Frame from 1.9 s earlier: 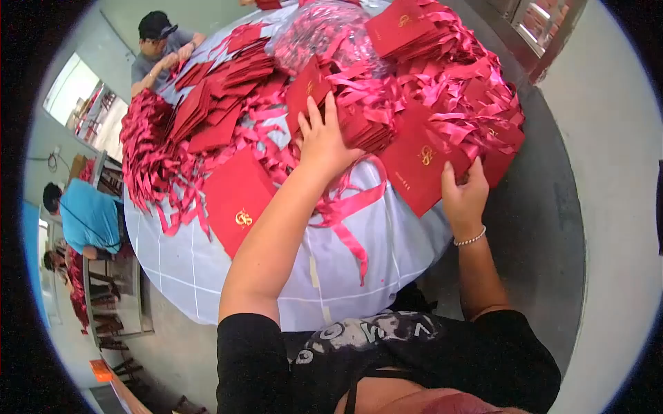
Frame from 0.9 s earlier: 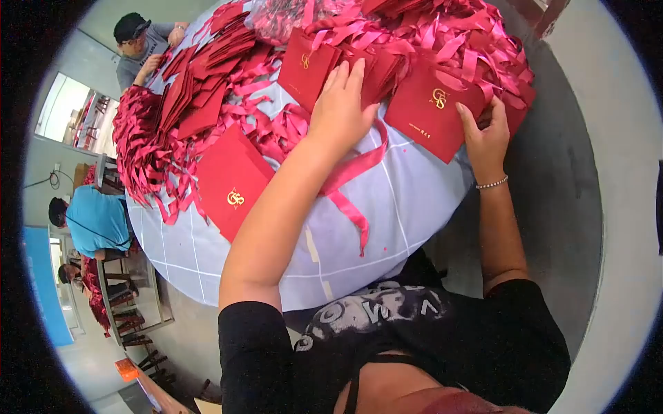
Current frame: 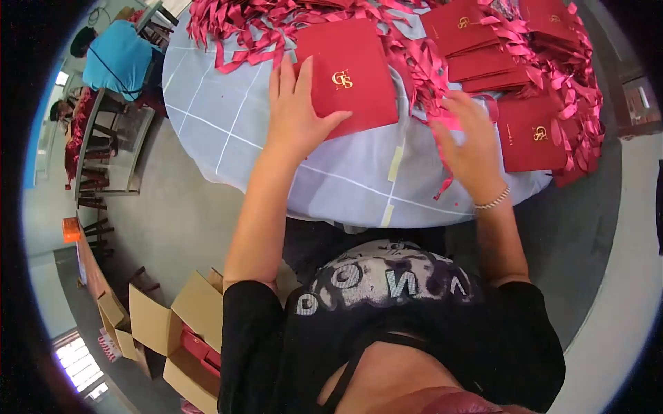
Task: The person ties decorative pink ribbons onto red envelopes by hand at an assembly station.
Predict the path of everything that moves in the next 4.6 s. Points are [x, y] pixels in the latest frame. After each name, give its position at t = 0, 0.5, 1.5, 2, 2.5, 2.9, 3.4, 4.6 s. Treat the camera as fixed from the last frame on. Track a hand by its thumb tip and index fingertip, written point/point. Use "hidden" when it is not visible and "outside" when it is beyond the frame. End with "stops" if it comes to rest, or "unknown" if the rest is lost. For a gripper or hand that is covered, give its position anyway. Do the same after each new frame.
red paper gift bag with gold logo: [345, 78] [350, 99] [357, 125] [356, 134] [352, 138] [352, 137] [359, 143] [363, 137]
pink satin ribbon: [445, 119] [455, 107] [423, 94] [387, 84] [387, 85] [387, 84] [446, 120] [353, 107]
left hand: [342, 111]/[310, 59] [342, 120]/[314, 67] [314, 133]/[309, 100] [314, 137]/[309, 105] [314, 138]/[311, 108] [312, 136]/[314, 110] [311, 137]/[316, 113] [320, 149]/[312, 122]
right hand: [436, 124]/[445, 103] [456, 115]/[461, 100] [405, 96]/[398, 87] [329, 129]/[325, 121] [325, 124]/[328, 120] [323, 127]/[322, 120] [322, 121]/[319, 107] [313, 69]/[321, 71]

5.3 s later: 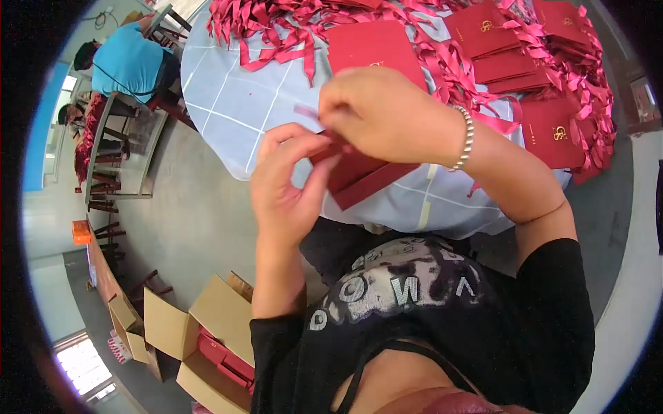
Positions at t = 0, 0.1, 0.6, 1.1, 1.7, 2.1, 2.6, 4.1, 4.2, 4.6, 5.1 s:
red paper gift bag with gold logo: [368, 166] [383, 159] [380, 154] [376, 160] [379, 167] [381, 167] [383, 172] [390, 174] [392, 174] [397, 175] [411, 177]
pink satin ribbon: [311, 114] [367, 146] [375, 133] [385, 139] [388, 150] [391, 153] [376, 163] [401, 163] [404, 164] [414, 168] [434, 191]
left hand: [331, 161]/[325, 139] [347, 155]/[343, 135] [333, 122]/[325, 109] [365, 122]/[352, 117] [365, 142]/[359, 126] [369, 143]/[361, 127] [371, 141]/[361, 127] [374, 141]/[371, 126] [379, 139]/[377, 128] [379, 142]/[378, 130] [393, 160]/[402, 154]
right hand: [325, 118]/[330, 112] [328, 90]/[328, 76] [422, 136]/[428, 114] [443, 130]/[446, 127] [434, 136]/[440, 134] [432, 133]/[431, 116] [399, 138]/[393, 128] [401, 137]/[396, 133] [400, 132]/[397, 129] [403, 120]/[407, 112] [414, 136]/[422, 130]

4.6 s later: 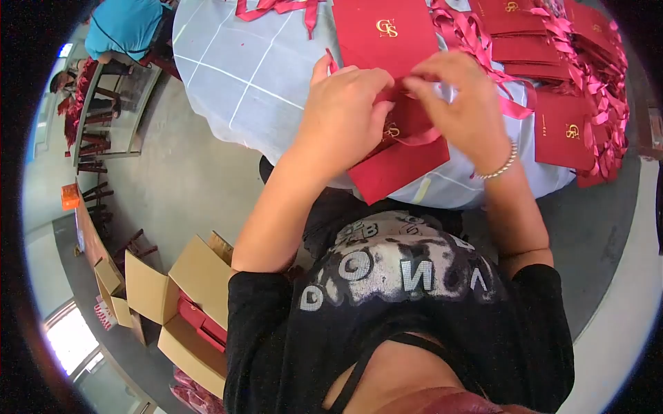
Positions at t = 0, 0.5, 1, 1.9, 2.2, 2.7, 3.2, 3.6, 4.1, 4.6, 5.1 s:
red paper gift bag with gold logo: [396, 143] [411, 146] [417, 153] [398, 138] [432, 109] [368, 70] [371, 73] [375, 96] [377, 96] [376, 103] [376, 104]
pink satin ribbon: [416, 138] [435, 166] [420, 115] [401, 62] [431, 41] [384, 10] [378, 11] [406, 23] [403, 26] stops
pink satin ribbon: hidden hidden hidden hidden hidden [480, 94] [509, 90] [491, 104] [489, 112] stops
left hand: [381, 102]/[382, 88] [395, 124]/[408, 118] [399, 134]/[411, 125] [398, 105]/[391, 91] [398, 73]/[404, 51] [278, 35]/[277, 26] [338, 61]/[324, 33] [356, 77]/[349, 45] [346, 79]/[337, 60] [348, 82]/[342, 60] [348, 84]/[344, 63]
right hand: [412, 81]/[418, 73] [423, 100]/[432, 95] [390, 40]/[387, 52] outside/[391, 11] [456, 36]/[444, 36] [473, 99]/[474, 92] [433, 87]/[435, 82] [372, 68]/[376, 59] [381, 82]/[378, 70] [367, 79]/[369, 79] [366, 76]/[370, 75]

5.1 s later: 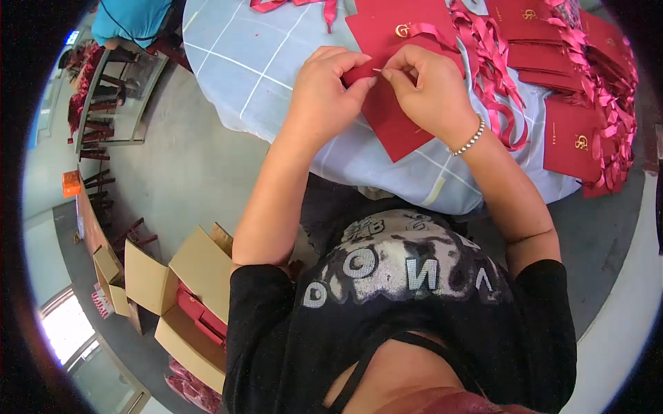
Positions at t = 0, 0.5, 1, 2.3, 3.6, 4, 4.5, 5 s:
red paper gift bag with gold logo: [394, 103] [392, 107] [407, 109] [417, 111] [421, 116] [420, 122] [425, 131] [429, 132]
pink satin ribbon: [427, 29] [430, 31] hidden hidden [424, 46] [427, 49] [433, 53] [436, 52]
pink satin ribbon: [504, 122] [505, 120] [450, 141] [419, 97] [444, 122] [424, 135] [430, 143] [443, 151]
left hand: [367, 81]/[364, 60] [363, 80]/[372, 61] [372, 84]/[380, 57] [380, 96]/[374, 68] [414, 76]/[409, 59] [421, 82]/[419, 65] [426, 85]/[427, 66] [432, 91]/[434, 72]
right hand: [387, 75]/[391, 74] [389, 83]/[389, 71] [395, 75]/[392, 61] [352, 17]/[351, 5] [517, 92]/[511, 73] [449, 91]/[445, 78] stops

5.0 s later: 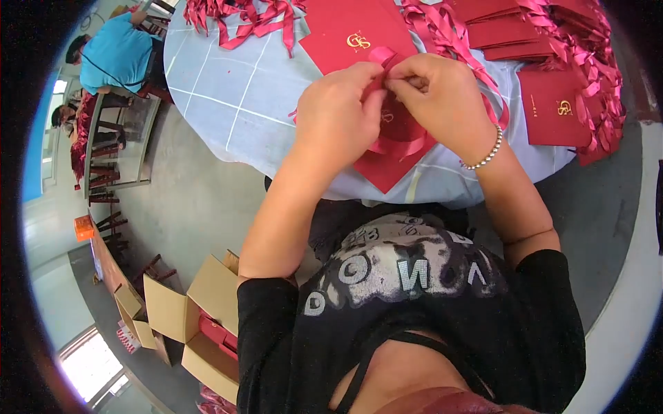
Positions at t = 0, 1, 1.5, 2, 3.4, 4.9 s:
red paper gift bag with gold logo: [390, 132] [397, 127] [396, 134] [402, 139] [397, 129] [568, 107]
pink satin ribbon: [402, 148] [402, 136] [388, 102] [380, 96] [311, 128] hidden
left hand: [379, 94]/[376, 76] [380, 101]/[369, 74] [381, 109]/[365, 95] [394, 125]/[372, 114] [381, 114]/[370, 96] [524, 322]/[568, 260]
right hand: [392, 85]/[393, 79] [389, 71]/[401, 62] [347, 23]/[355, 33] [367, 38]/[362, 45] [344, 63]/[354, 61] [590, 131]/[587, 146]

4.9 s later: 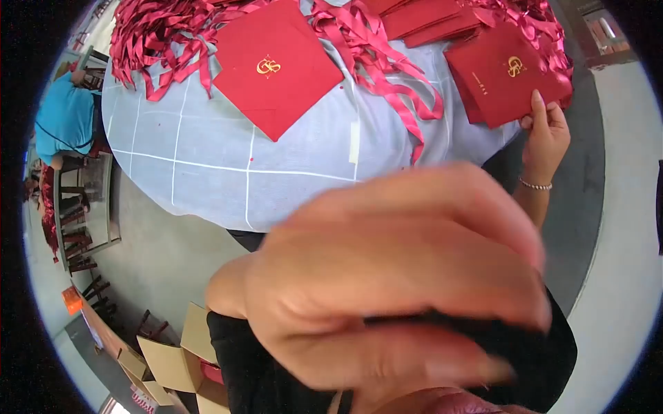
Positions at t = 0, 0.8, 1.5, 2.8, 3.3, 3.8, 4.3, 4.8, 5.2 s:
red paper gift bag with gold logo: [506, 75] [481, 72] stops
red paper gift bag with gold logo: [275, 70] [275, 70] [268, 59] [291, 96] [303, 106] [308, 109] [300, 122] [294, 128] [307, 123]
pink satin ribbon: [427, 101] [427, 101] [427, 101] [409, 104] [383, 88] [348, 99] [352, 113] [358, 120] [310, 170]
left hand: [446, 363]/[497, 291] [519, 385]/[549, 342] [308, 102]/[289, 79] [248, 100]/[231, 84] [265, 114]/[248, 98] [272, 122]/[256, 102] [272, 128]/[256, 106] [269, 131]/[259, 106] [272, 126]/[265, 105]
right hand: [534, 95]/[534, 110] [477, 103]/[484, 124] [316, 95]/[322, 50] [427, 121]/[425, 114] [380, 89]/[378, 77] [346, 72]/[338, 59] [271, 113]/[278, 107] [268, 118]/[279, 114] [273, 87]/[270, 74]

